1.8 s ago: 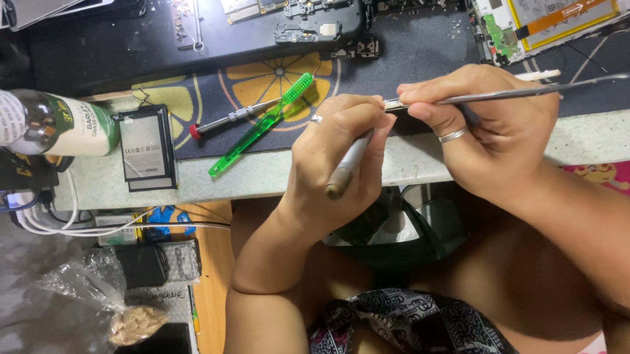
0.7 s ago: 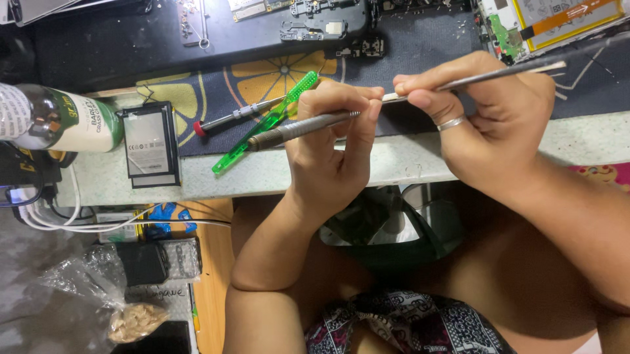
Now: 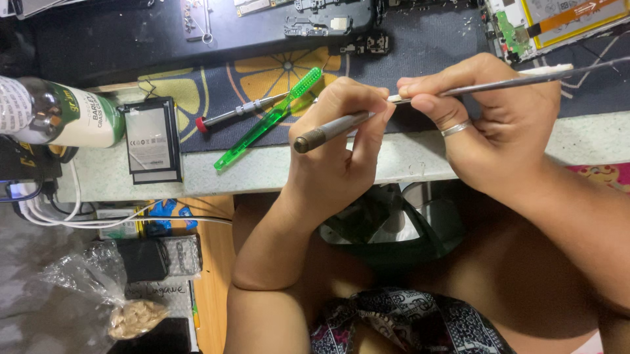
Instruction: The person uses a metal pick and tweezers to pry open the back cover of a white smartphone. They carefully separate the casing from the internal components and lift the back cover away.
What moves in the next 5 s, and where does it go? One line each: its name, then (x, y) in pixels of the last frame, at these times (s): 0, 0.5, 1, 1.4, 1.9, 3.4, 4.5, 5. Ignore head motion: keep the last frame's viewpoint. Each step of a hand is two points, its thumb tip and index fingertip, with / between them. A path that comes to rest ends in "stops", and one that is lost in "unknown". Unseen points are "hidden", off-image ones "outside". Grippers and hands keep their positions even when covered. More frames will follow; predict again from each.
white smartphone frame: (478, 86) (474, 91) (475, 92) (475, 93) (467, 94) (468, 92) (461, 92) (461, 90)
craft knife with ribbed silver handle: (338, 126) (303, 126) (299, 123) (306, 131) (305, 120) (320, 157) (303, 147) (303, 132)
long thin metal pry tool: (512, 83) (505, 80) (502, 97) (504, 108) (499, 109) (497, 100) (492, 104) (487, 107)
left hand: (386, 105)/(377, 98) (372, 109)/(351, 106) (368, 115)/(348, 111) (366, 120)/(346, 116) (337, 116)/(328, 108) (375, 122)/(350, 120) (368, 129)/(343, 122) (367, 125)/(345, 120)
right hand: (417, 90)/(421, 91) (418, 94)/(421, 94) (425, 97)/(426, 96) (425, 107)/(431, 105) (420, 106)/(431, 96) (421, 102)/(428, 96) (424, 107)/(429, 101) (430, 110)/(433, 104)

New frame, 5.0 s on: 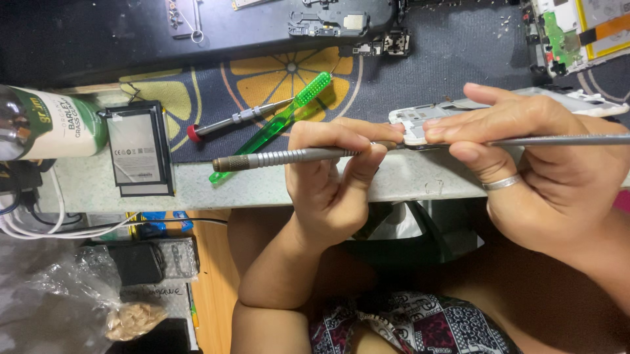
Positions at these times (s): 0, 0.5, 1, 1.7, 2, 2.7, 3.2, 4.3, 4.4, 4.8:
craft knife with ribbed silver handle: (303, 155) (304, 153) (314, 199) (310, 159) (314, 162) (320, 170) (320, 143) (333, 158) (335, 163) (367, 218)
long thin metal pry tool: (537, 142) (539, 128) (552, 99) (603, 93) (596, 82) (581, 90) (576, 89) (586, 199) (590, 170) (592, 198)
left hand: (380, 146)/(355, 144) (381, 147)/(359, 145) (381, 162)/(359, 158) (380, 143)/(355, 138) (383, 151)/(360, 143) (397, 157)/(373, 154) (398, 143)/(374, 143) (405, 144)/(382, 144) (405, 145)/(387, 145) (433, 166)/(424, 163)
right hand: (460, 136)/(466, 130) (454, 135)/(458, 129) (444, 124)/(445, 118) (511, 109)/(507, 107) (521, 101)/(516, 107) (506, 117)/(503, 117) (516, 102)/(516, 111) (475, 153)/(492, 136) (492, 149)/(511, 136) (485, 166)/(500, 143)

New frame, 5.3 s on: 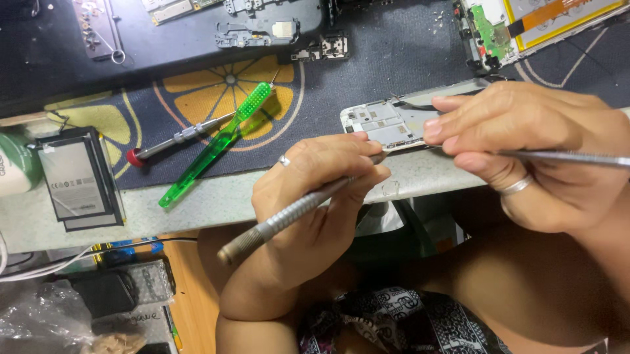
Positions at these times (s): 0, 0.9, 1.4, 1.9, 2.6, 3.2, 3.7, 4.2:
white smartphone frame: (448, 114) (443, 112) (404, 121) (401, 121) (401, 121) (373, 128) (414, 130) (441, 121)
craft knife with ribbed silver handle: (303, 206) (308, 205) (313, 211) (307, 206) (303, 204) (238, 198) (279, 191) (263, 170)
long thin metal pry tool: (541, 156) (577, 172) (544, 166) (575, 135) (588, 142) (509, 153) (484, 158) (488, 151)
left hand: (385, 166)/(368, 160) (380, 154)/(357, 154) (384, 159)/(368, 162) (378, 149)/(359, 157) (380, 149)/(359, 156) (321, 151)/(294, 154) (346, 155)/(324, 155) (341, 149)/(315, 149)
right hand: (454, 148)/(460, 141) (476, 140)/(490, 130) (428, 156)/(436, 139) (477, 126)/(495, 116) (476, 128)/(490, 117) (390, 130)/(399, 129) (402, 140)/(399, 142) (395, 136)/(407, 134)

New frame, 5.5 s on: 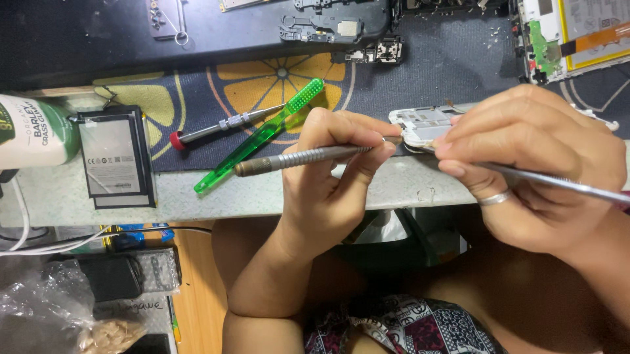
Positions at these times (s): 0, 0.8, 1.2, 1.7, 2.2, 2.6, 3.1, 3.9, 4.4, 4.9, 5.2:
white smartphone frame: (500, 126) (502, 123) (497, 115) (505, 115) (511, 116) (506, 116) (500, 117) stops
craft knife with ribbed silver handle: (315, 155) (304, 182) (311, 188) (302, 191) (298, 178) (298, 191) (312, 180) (326, 182) (334, 198) (331, 187) (321, 168)
long thin metal pry tool: (537, 177) (524, 173) (517, 159) (543, 172) (564, 189) (557, 156) (543, 157) (538, 163) (539, 155) (535, 156) (532, 152)
left hand: (390, 146)/(369, 146) (376, 154)/(351, 156) (378, 154)/(354, 152) (377, 157)/(355, 153) (372, 152)/(350, 150) (371, 161)/(348, 156) (381, 153)/(362, 150) (393, 147)/(374, 147) (396, 151)/(382, 148) (394, 146)/(378, 148) (384, 145)/(367, 150)
right hand: (445, 161)/(452, 150) (438, 154)/(450, 143) (439, 148)/(451, 139) (439, 146)/(453, 137) (470, 187)/(450, 135) (467, 148)/(452, 129) (468, 147)/(454, 129) (467, 154)/(450, 135) (474, 145)/(453, 131) (474, 145)/(451, 131) (474, 137)/(453, 127)

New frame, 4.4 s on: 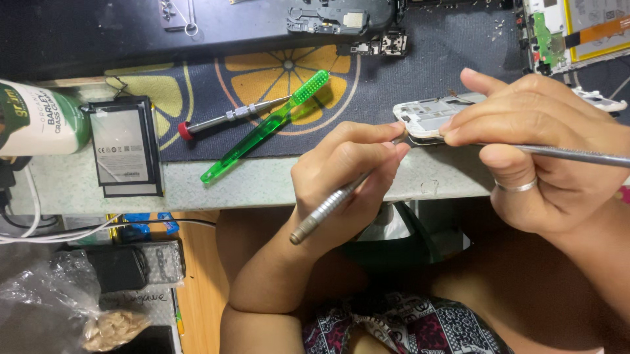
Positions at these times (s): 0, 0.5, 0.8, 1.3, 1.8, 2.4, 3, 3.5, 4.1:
white smartphone frame: (506, 112) (507, 113) (506, 111) (501, 114) (494, 118) (494, 118) (503, 104) stops
craft knife with ribbed silver handle: (341, 195) (337, 183) (328, 164) (319, 203) (396, 169) (405, 169) (327, 154) (320, 165) (348, 199)
long thin metal pry tool: (546, 151) (543, 153) (539, 149) (548, 184) (526, 251) (520, 247) (537, 134) (542, 126) (543, 134)
left hand: (403, 148)/(389, 145) (401, 143)/(385, 145) (390, 142)/(374, 147) (389, 156)/(370, 159) (401, 189)/(377, 193) (414, 189)/(395, 193) (389, 145)/(368, 143) (384, 146)/(363, 146) (404, 146)/(384, 146)
right hand: (483, 141)/(460, 128) (483, 141)/(458, 128) (482, 134)/(460, 125) (480, 163)/(455, 144) (465, 250)/(449, 190) (464, 248)/(451, 191) (472, 124)/(456, 122) (470, 120)/(457, 122) (469, 127)/(460, 128)

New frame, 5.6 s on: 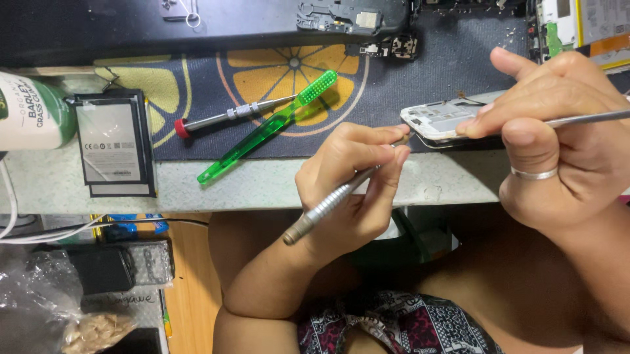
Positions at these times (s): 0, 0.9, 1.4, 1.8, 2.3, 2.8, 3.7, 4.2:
craft knife with ribbed silver handle: (343, 193) (350, 204) (363, 226) (323, 191) (343, 204) (347, 194) (355, 183) (374, 191)
long thin metal pry tool: (561, 122) (564, 126) (566, 125) (570, 126) (564, 126) (563, 130) (569, 123) (577, 130)
left hand: (404, 147)/(385, 149) (410, 159)/(390, 159) (400, 152)/(395, 155) (391, 152)/(371, 152) (406, 154)/(387, 157) (407, 149)/(387, 152) (408, 139)/(388, 140) (411, 137)/(398, 144)

